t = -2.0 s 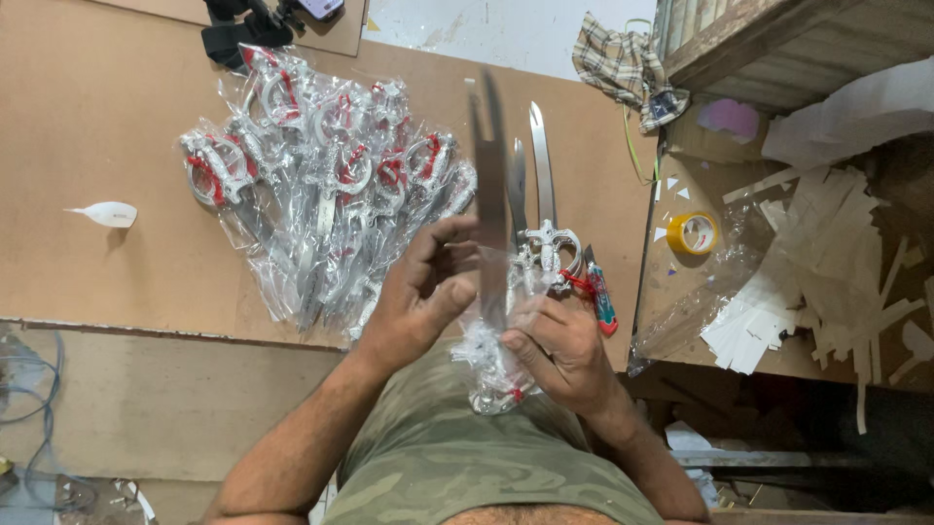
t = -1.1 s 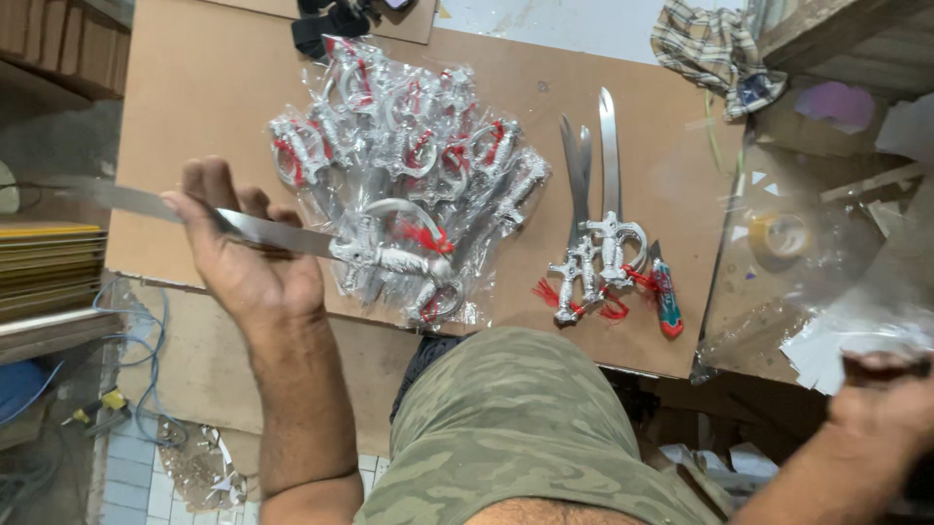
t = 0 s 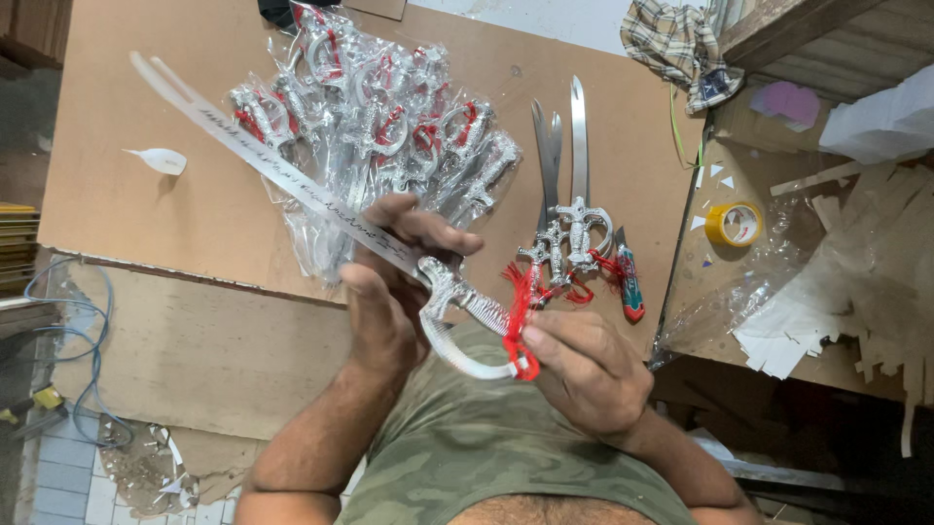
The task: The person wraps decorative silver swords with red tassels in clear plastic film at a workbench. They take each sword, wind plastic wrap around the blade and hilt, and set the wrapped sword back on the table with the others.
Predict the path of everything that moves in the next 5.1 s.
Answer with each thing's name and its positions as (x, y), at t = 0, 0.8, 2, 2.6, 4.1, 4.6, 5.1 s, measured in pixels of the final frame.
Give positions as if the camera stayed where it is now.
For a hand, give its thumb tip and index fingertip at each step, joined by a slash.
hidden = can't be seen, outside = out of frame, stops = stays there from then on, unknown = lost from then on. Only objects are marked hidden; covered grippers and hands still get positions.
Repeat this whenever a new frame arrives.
silver sword with red tassel: (350, 223) (481, 235) (546, 253) (575, 249) (569, 230) (566, 249) (567, 227)
left hand: (344, 272)/(404, 203) (507, 278)/(551, 226) (624, 316)/(552, 250) (651, 303)/(598, 255) (648, 341)/(632, 333) (650, 352)/(651, 335) (645, 351)/(631, 343)
right hand: (518, 346)/(538, 331) (595, 392)/(610, 378) (715, 309)/(717, 305) (697, 337)/(688, 326) (653, 338)/(640, 326) (656, 344)/(639, 323) (652, 331)/(634, 328)

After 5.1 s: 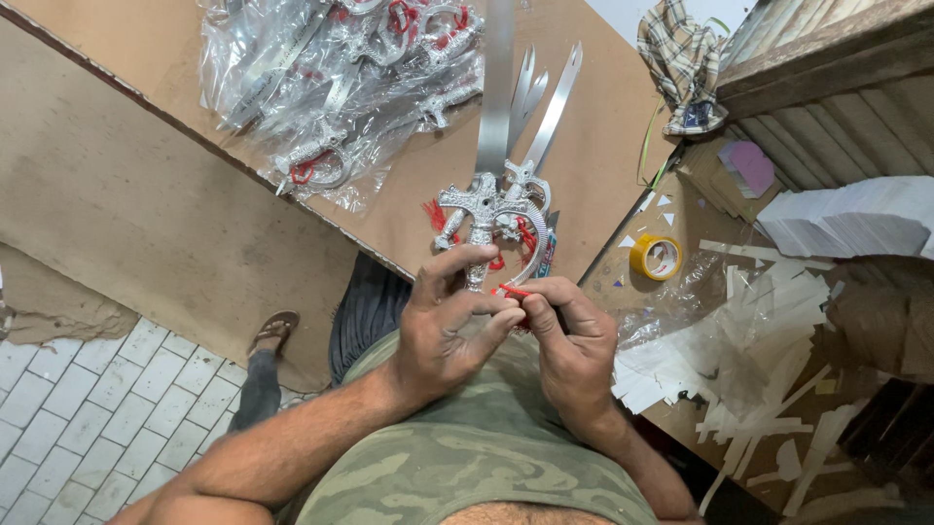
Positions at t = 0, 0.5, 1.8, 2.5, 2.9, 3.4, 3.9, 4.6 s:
silver sword with red tassel: (492, 157) (470, 147) (408, 141) (379, 81) (323, 21) outside (359, 15) outside
left hand: (515, 315)/(503, 298) (501, 285)/(458, 213) (485, 292)/(469, 227) (428, 231)/(407, 186) (384, 186)/(384, 153) (388, 170)/(384, 135) (373, 138)/(372, 133) (359, 156)/(363, 117)
right hand: (531, 301)/(517, 292) (525, 291)/(525, 277) (498, 290)/(503, 270) (440, 240)/(446, 223) (404, 208)/(409, 192) (396, 180)/(402, 157) (390, 204)/(387, 202) (366, 213)/(364, 233)

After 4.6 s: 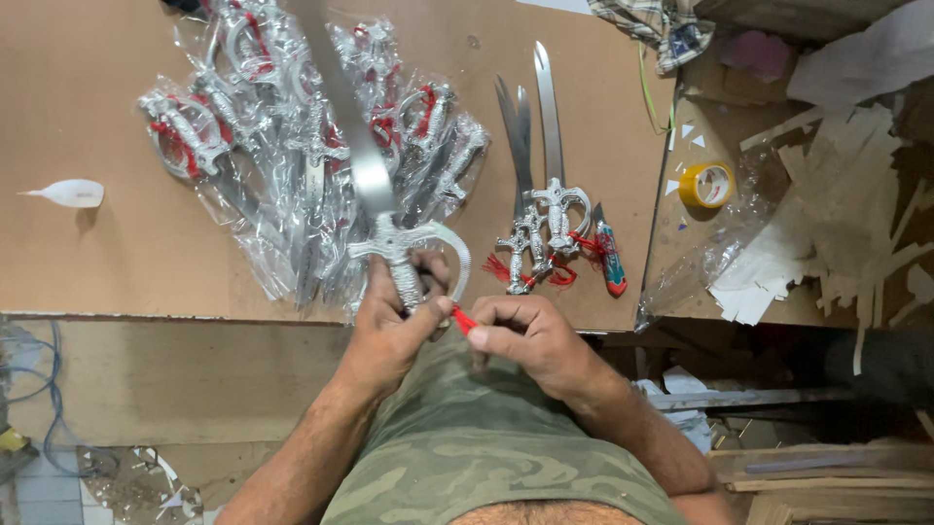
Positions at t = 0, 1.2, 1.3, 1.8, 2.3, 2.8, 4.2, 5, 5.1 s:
silver sword with red tassel: (371, 175) (509, 164) (506, 167) (527, 168) stops
silver sword with red tassel: (402, 229) (402, 229) (402, 229) (406, 213) (372, 193) (379, 231) (367, 231) (281, 258) (287, 264)
clear plastic sleeve: hidden (404, 228) (404, 228) (406, 212) (378, 204) (386, 249) (478, 262) (605, 262) (723, 268)
left hand: (448, 297)/(430, 261) (513, 249)/(501, 231) (505, 240)/(497, 230) (424, 206)/(406, 196) (380, 199)/(371, 178) (318, 203)/(327, 173) (385, 233)/(400, 223) (261, 248)/(273, 236) (267, 242)/(280, 229)
right hand: (480, 339)/(484, 352) (531, 225)/(519, 220) (531, 214)/(524, 207) (553, 229)/(568, 211) (486, 288)/(507, 220) (520, 297)/(508, 281) (568, 302)/(552, 299) (788, 275)/(780, 286) (845, 276)/(840, 276)

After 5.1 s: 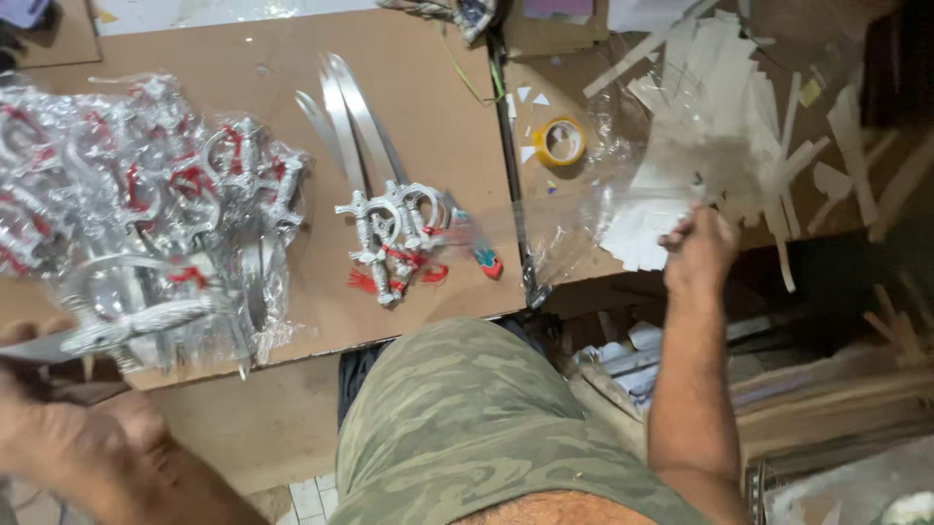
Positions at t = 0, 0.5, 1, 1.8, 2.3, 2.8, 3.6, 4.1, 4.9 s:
silver sword with red tassel: (51, 347) (309, 246) (302, 269) (298, 272) (309, 251) (239, 250) (186, 228) (333, 171) (354, 171)
clear plastic sleeve: (584, 222) (643, 237) hidden hidden hidden hidden hidden hidden hidden
left hand: (5, 334)/(27, 316) (288, 235)/(293, 206) (280, 257)/(287, 229) (272, 259)/(276, 226) (306, 283)/(285, 239) (276, 301)/(243, 253) (196, 284)/(172, 238) (231, 240)/(186, 210) (138, 239)/(89, 234)
right hand: (698, 200)/(693, 201) (518, 261)/(505, 216) (490, 333)/(487, 330) (474, 341)/(462, 328) (437, 318)/(428, 310) (325, 360)/(302, 357) (287, 369)/(286, 361) (353, 222)/(349, 219) (371, 241)/(375, 214)

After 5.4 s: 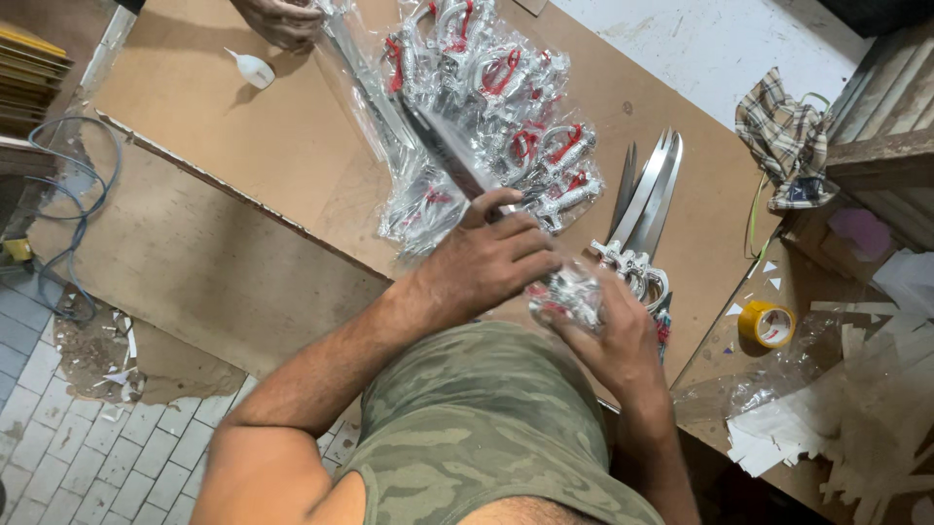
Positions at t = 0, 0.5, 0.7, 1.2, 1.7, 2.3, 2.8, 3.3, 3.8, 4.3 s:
silver sword with inscribed blade and red tassel: (489, 204) (534, 236) (574, 240) (559, 249) (543, 248) (563, 267) (627, 313) (652, 342) (555, 263) (647, 314)
clear plastic sleeve: (489, 204) (562, 229) (601, 293) (587, 281) (593, 289) (627, 329) (700, 388) (722, 400) (886, 439) outside
left hand: (538, 273)/(560, 260) (536, 203)/(567, 199) (588, 289)/(611, 277) (537, 201)/(545, 156) (464, 182)/(479, 141) (592, 338)/(604, 342) (624, 290)/(630, 265) (644, 320)/(663, 339) (531, 252)/(550, 229) (608, 284)/(633, 276)
right hand: (557, 310)/(578, 278) (580, 331)/(564, 332) (590, 333)/(582, 317) (568, 335)/(572, 320) (572, 337)/(604, 307) (600, 362)/(640, 318) (654, 403)/(672, 366) (703, 428)/(712, 379) (899, 478)/(898, 468) (826, 418)/(861, 389)

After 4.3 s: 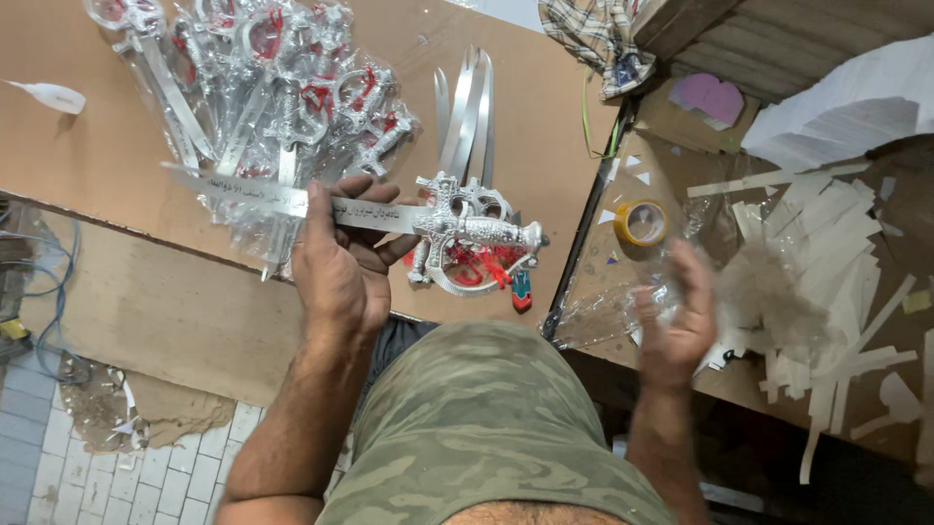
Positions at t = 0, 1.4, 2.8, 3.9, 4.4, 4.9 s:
silver sword with inscribed blade and red tassel: (372, 216) (369, 227) (352, 172) (333, 144) stops
pair of silver swords in a clear sleeve: (158, 70) (158, 70) (166, 91) (140, 201) (246, 237) (322, 169)
left hand: (307, 191)/(361, 183) (376, 223)/(406, 214) (131, 152)/(151, 161) outside outside (148, 112)/(209, 156)
right hand: (639, 290)/(678, 252) (496, 328)/(480, 312) (419, 243)/(415, 230) (325, 226)/(336, 179) (297, 260)/(314, 194) (357, 218)/(364, 217)

